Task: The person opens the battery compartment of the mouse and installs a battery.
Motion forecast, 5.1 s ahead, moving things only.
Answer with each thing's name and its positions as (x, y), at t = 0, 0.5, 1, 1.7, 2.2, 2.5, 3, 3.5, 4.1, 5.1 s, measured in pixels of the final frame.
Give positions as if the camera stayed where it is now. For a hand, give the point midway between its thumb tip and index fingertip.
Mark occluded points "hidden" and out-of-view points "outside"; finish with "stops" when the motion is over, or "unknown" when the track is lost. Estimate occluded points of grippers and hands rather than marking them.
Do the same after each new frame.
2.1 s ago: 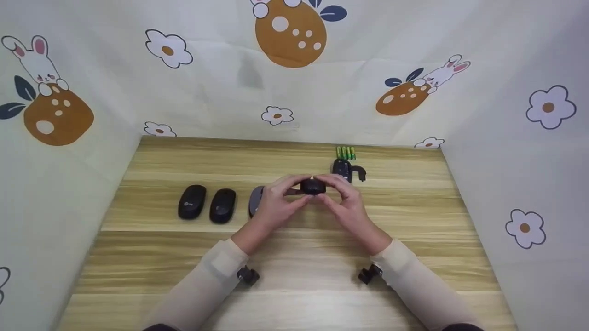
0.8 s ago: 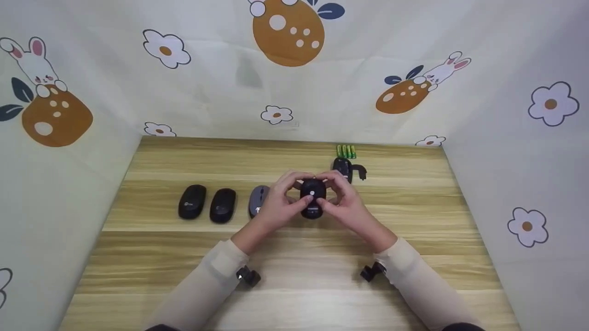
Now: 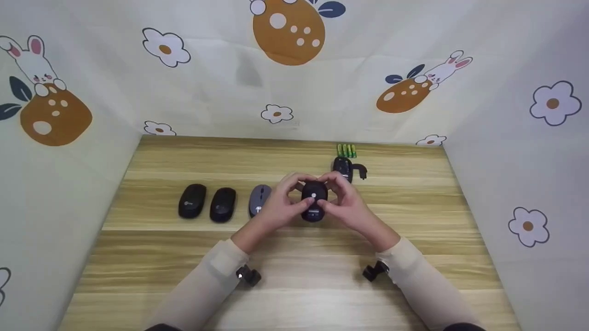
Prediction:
black battery cover: (315, 187) (315, 186) (316, 184) (330, 173) (347, 168) (358, 166) (372, 164) (377, 165) (382, 167) (377, 169)
right hand: (314, 195) (313, 193) (315, 189) (327, 180) (344, 174) (356, 172) (370, 169) (376, 170) (381, 171) (376, 173)

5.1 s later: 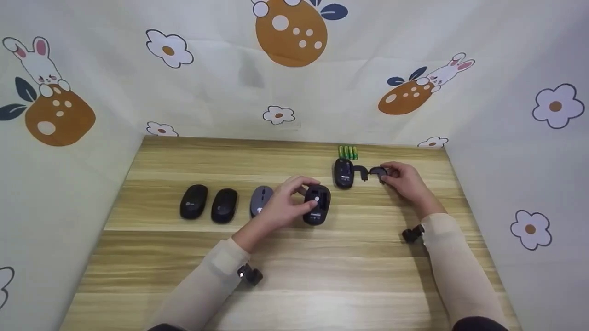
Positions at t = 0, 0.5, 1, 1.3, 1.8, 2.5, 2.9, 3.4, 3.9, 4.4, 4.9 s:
green battery: (355, 153) (355, 153) (355, 153) (355, 153) (355, 153) (355, 153) (355, 152) (360, 153) (363, 153) (367, 151) (356, 155)
right hand: (378, 175) (378, 175) (379, 175) (379, 173) (367, 160) (352, 155) (351, 154) (355, 156) (359, 155) (364, 150) (353, 156)

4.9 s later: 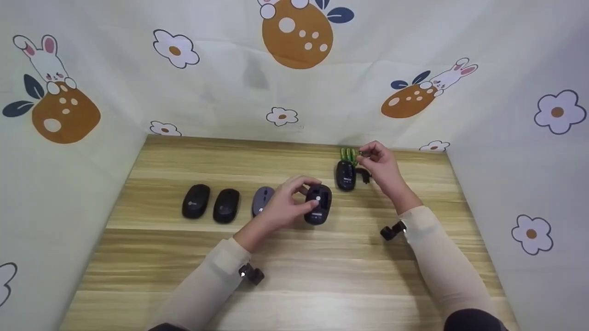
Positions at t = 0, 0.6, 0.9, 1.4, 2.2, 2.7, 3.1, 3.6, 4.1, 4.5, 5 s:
green battery: (358, 157) (342, 168) (338, 178) (328, 191) (325, 198) (325, 197) (325, 197) (326, 196) (326, 196) (326, 196) (325, 190)
right hand: (355, 158) (340, 170) (336, 176) (327, 187) (321, 197) (321, 196) (321, 196) (322, 188) (321, 187) (320, 189) (320, 199)

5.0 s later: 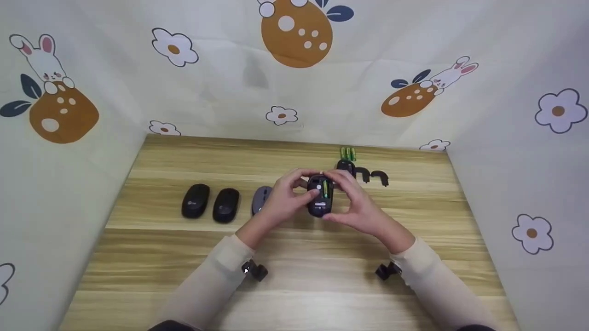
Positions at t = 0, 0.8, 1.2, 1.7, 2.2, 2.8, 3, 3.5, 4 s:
black wireless mouse: (320, 196) (324, 190) (325, 187) (326, 179) (327, 173) stops
green battery: (325, 189) (329, 183) (329, 181) (331, 173) stops
right hand: (320, 198) (322, 193) (323, 190) (323, 182) (323, 176) stops

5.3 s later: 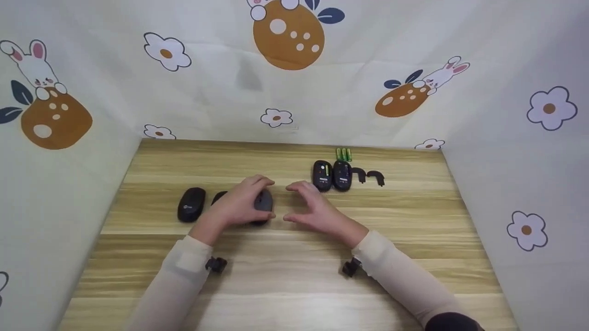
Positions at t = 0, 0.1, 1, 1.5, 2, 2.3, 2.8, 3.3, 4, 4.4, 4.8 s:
gray and black wireless mouse: (263, 202) (263, 202) (259, 208) (264, 209) (277, 208) (285, 208) (296, 207) (305, 204) (313, 203) stops
left hand: (272, 202) (268, 203) (258, 210) (264, 212) (275, 210) (283, 210) (296, 208) (305, 204) (311, 202) stops
right hand: (283, 206) (277, 207) (259, 212) (263, 212) (276, 211) (284, 211) (298, 209) (308, 206) (315, 203) stops

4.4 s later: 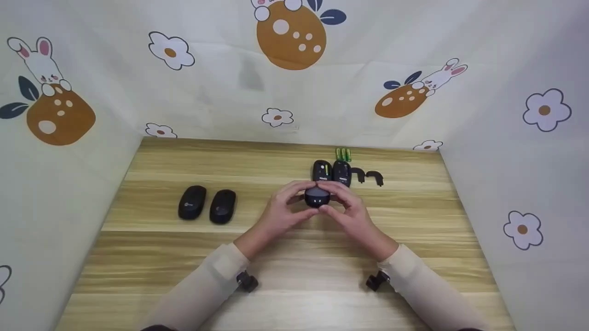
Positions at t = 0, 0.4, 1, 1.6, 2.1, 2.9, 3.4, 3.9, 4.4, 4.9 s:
gray and black wireless mouse: (317, 196) (317, 196) (318, 197) (318, 202) (317, 206) (318, 207) stops
black battery cover: hidden hidden (318, 193) (319, 188) (318, 190) (320, 191) (320, 192) (323, 187) (331, 182) (352, 175)
right hand: (316, 200) (317, 200) (319, 200) (319, 195) (318, 197) (318, 199) (318, 198) (321, 192) (331, 187) (351, 180)

